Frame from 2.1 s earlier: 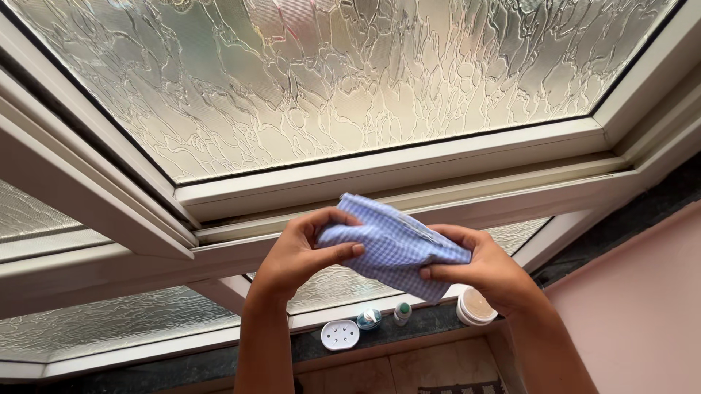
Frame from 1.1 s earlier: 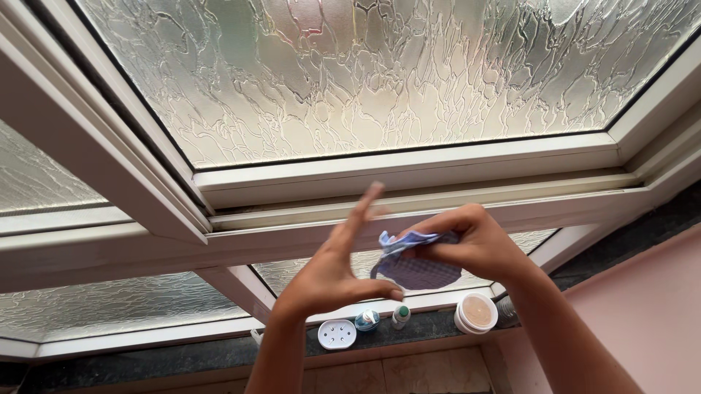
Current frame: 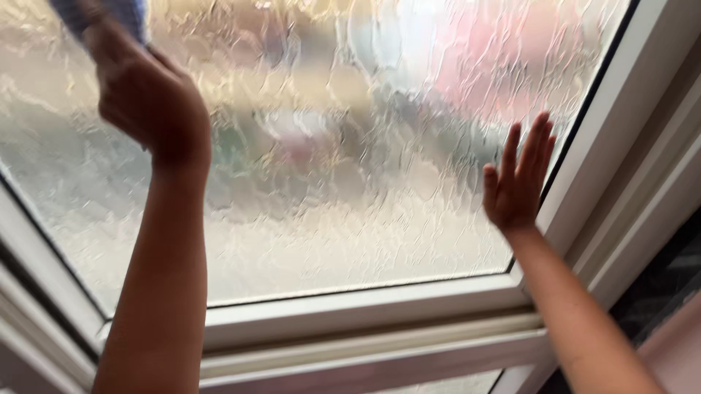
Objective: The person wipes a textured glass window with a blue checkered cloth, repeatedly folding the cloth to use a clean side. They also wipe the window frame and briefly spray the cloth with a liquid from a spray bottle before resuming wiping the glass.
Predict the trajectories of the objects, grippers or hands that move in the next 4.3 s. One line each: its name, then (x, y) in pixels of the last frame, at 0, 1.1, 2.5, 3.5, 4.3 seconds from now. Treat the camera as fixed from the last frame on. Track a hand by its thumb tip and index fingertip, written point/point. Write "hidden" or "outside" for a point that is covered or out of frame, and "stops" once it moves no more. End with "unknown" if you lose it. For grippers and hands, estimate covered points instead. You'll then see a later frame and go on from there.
blue checkered cloth: (107, 15) (511, 26) (37, 40) outside (361, 66)
left hand: (135, 44)/(93, 18) (535, 17)/(532, 10) (70, 75)/(32, 34) outside (371, 79)/(380, 61)
right hand: (485, 164)/(514, 124) (496, 179)/(556, 142) (403, 169)/(431, 121) (441, 168)/(486, 133) (442, 165)/(481, 130)

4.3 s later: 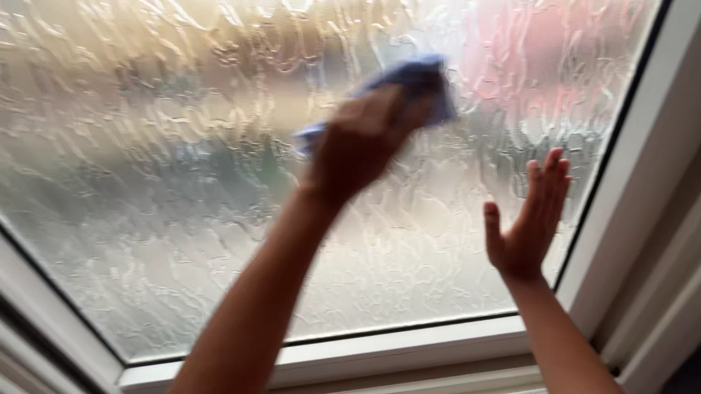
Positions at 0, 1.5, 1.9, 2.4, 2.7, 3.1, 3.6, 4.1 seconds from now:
blue checkered cloth: (389, 98) outside (350, 29) (415, 52) (38, 117) (348, 79) (395, 122) (130, 198)
left hand: (401, 112)/(410, 92) outside (440, 3)/outside (431, 64)/(430, 35) (41, 138)/(24, 102) (361, 84)/(355, 50) (421, 136)/(432, 112) (164, 206)/(114, 180)
right hand: (488, 202)/(536, 161) (514, 202)/(566, 160) (496, 205)/(545, 164) (506, 204)/(554, 161) (511, 213)/(559, 170) (501, 204)/(551, 163) (509, 206)/(563, 161) (514, 204)/(568, 161)

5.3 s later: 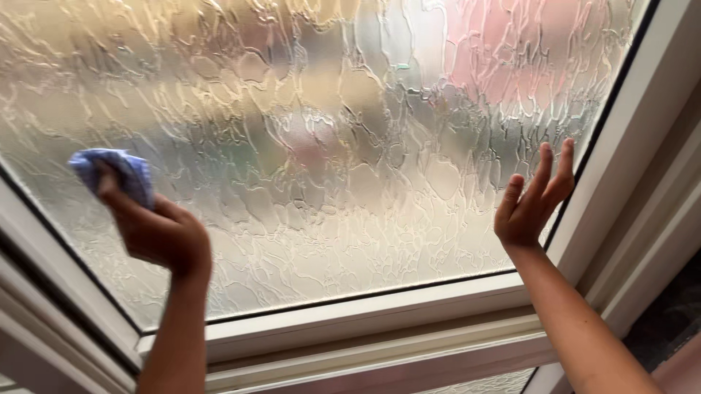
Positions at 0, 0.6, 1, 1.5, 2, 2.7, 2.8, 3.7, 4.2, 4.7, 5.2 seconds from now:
blue checkered cloth: (118, 181) (517, 42) (548, 85) outside (273, 147) outside (6, 34) (389, 322) (395, 347) (395, 349) (392, 353)
left hand: (153, 196)/(119, 168) (558, 47)/(564, 27) (578, 102)/(594, 72) outside (284, 156)/(282, 135) outside (40, 58)/outside (384, 319)/(389, 280) (375, 358)/(380, 349) (402, 373)/(381, 336) (361, 370)/(356, 333)
right hand: (519, 177)/(547, 145) (499, 175)/(534, 143) (497, 177)/(531, 145) (498, 188)/(529, 156) (503, 196)/(536, 166) (507, 191)/(534, 170) unknown

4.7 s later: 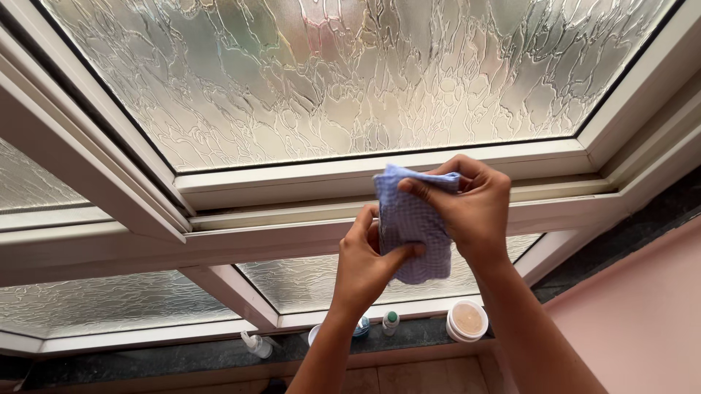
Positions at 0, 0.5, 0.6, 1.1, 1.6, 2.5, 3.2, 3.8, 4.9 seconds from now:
blue checkered cloth: (415, 224) (410, 232) (410, 235) (412, 193) (427, 212) outside outside outside outside
left hand: (421, 247)/(400, 216) (377, 248)/(373, 215) (371, 246)/(373, 217) (376, 216)/(401, 211) (384, 234)/(370, 207) (209, 18)/outside outside outside outside
right hand: (412, 183)/(422, 178) (437, 231)/(421, 216) (439, 230)/(417, 210) (429, 218)/(415, 182) (444, 224)/(437, 188) outside outside outside outside

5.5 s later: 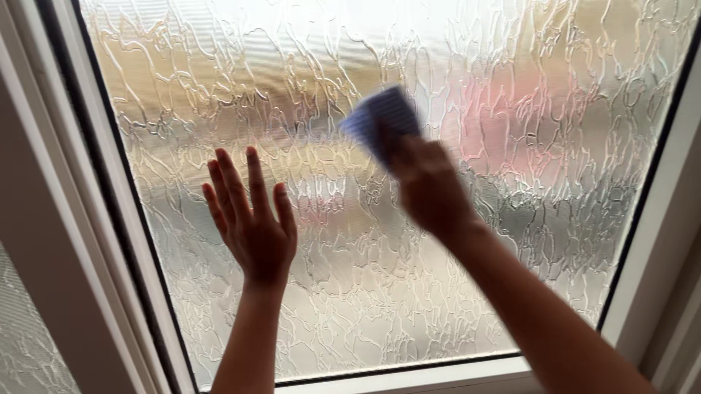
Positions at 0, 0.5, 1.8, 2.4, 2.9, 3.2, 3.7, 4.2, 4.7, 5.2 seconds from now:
blue checkered cloth: (386, 129) (537, 103) (412, 156) (532, 228) (422, 391) outside outside outside outside (294, 351)
left hand: (276, 184)/(251, 150) (269, 188)/(246, 155) (247, 200)/(227, 169) (259, 197)/(236, 168) (410, 391)/(373, 302) outside/(397, 386) outside/(440, 386) outside outside (280, 374)/(279, 349)
right hand: (407, 171)/(395, 159) (508, 141)/(512, 130) (390, 206)/(399, 178) (520, 259)/(517, 237) outside/(411, 385) outside/(438, 383) outside outside/(453, 387) outside (538, 347)/(533, 346)

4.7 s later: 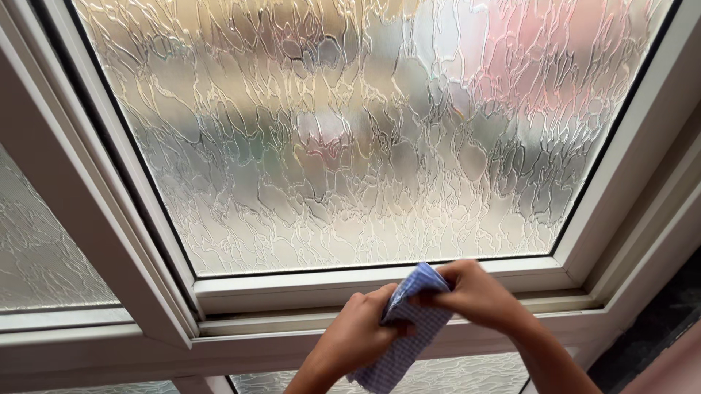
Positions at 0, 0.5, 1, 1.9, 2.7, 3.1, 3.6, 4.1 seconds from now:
blue checkered cloth: (405, 326) (271, 253) (400, 262) (498, 254) (283, 269) (356, 262) (344, 267) (339, 268)
left hand: (406, 328)/(408, 301) (258, 270)/(258, 250) (411, 262)/(412, 247) (502, 251)/(501, 247) (280, 276)/(296, 253) (354, 266)/(360, 248) (344, 267)/(356, 252) (340, 273)/(352, 252)
right hand: (421, 297)/(417, 294) (488, 256)/(486, 257) (497, 276)/(495, 261) (481, 275)/(494, 262) (494, 283)/(495, 268) stops

